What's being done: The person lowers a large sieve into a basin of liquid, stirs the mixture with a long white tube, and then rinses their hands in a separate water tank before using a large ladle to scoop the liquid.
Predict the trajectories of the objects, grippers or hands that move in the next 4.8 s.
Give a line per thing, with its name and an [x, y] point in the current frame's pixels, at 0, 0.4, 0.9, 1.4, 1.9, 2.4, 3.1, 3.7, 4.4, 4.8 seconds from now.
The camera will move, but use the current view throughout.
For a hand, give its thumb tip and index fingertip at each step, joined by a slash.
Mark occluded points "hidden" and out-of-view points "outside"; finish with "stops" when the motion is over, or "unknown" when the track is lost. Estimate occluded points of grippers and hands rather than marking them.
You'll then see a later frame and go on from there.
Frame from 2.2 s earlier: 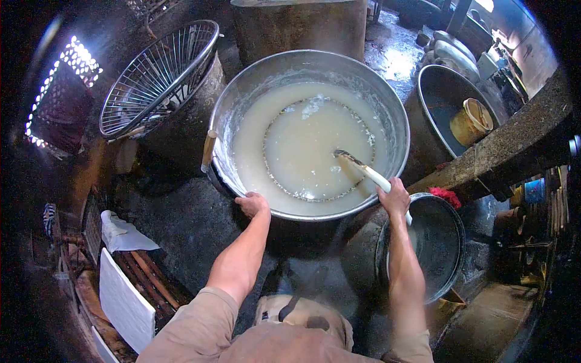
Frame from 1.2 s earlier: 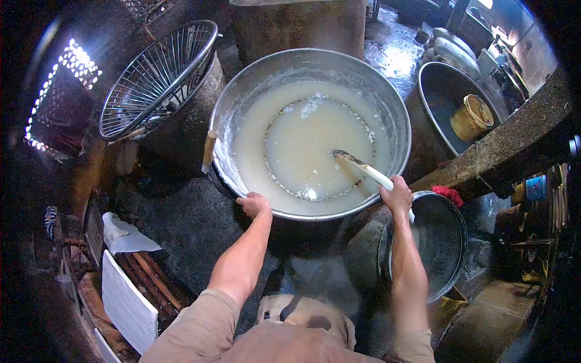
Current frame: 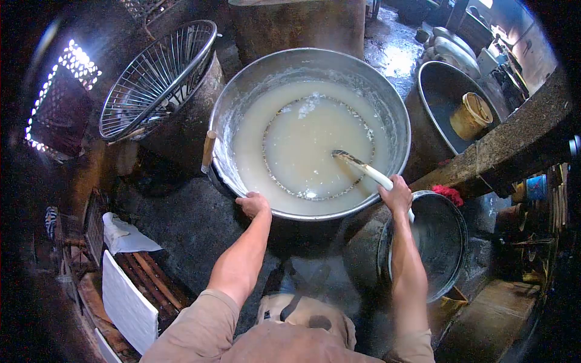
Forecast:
large metal ladle with wooden handle: [209, 165] [209, 165] [209, 165] [209, 165] [209, 165] [209, 165] [211, 150] [167, 154] [206, 140] [214, 146]
left hand: [248, 191]/[243, 197] [247, 191]/[244, 197] [248, 190]/[245, 196] [247, 189]/[243, 196] [248, 192]/[244, 197] [247, 195]/[244, 200] [204, 149]/[198, 139] [157, 138]/[155, 132] [201, 129]/[202, 120] [212, 137]/[210, 128]
right hand: [382, 184]/[392, 179] [382, 184]/[392, 179] [384, 184]/[394, 179] [391, 192]/[396, 182] [389, 196]/[396, 182] [342, 223]/[343, 205] [232, 199]/[239, 197] [205, 131]/[209, 135] [231, 82]/[238, 86] [254, 12]/[273, 1]

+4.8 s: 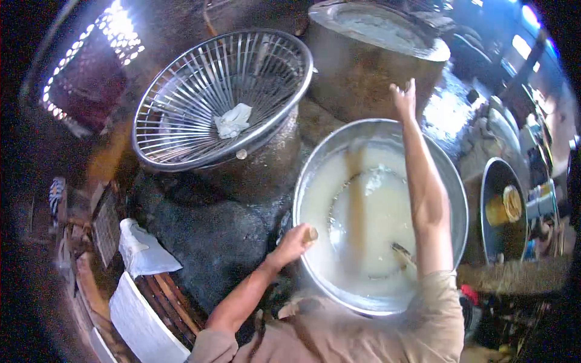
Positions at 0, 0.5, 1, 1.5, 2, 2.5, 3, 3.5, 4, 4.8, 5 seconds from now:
left hand: [312, 240]/[310, 227] [300, 243]/[296, 226] [378, 244]/[382, 225] [481, 234]/[482, 227] [492, 214]/[491, 210] [484, 209]/[483, 207] [512, 212]/[508, 214] [514, 226]/[514, 235] [506, 212]/[506, 220] [522, 217]/[523, 228] [521, 188]/[523, 192]
right hand: [391, 83]/[412, 76] [534, 110]/[553, 102] [544, 201]/[557, 199] [517, 215]/[519, 217] [503, 242]/[503, 239] [499, 249]/[498, 245] [527, 223]/[529, 219] [530, 206]/[528, 199] [493, 247]/[493, 242] [548, 209]/[549, 198] [512, 225]/[510, 222]

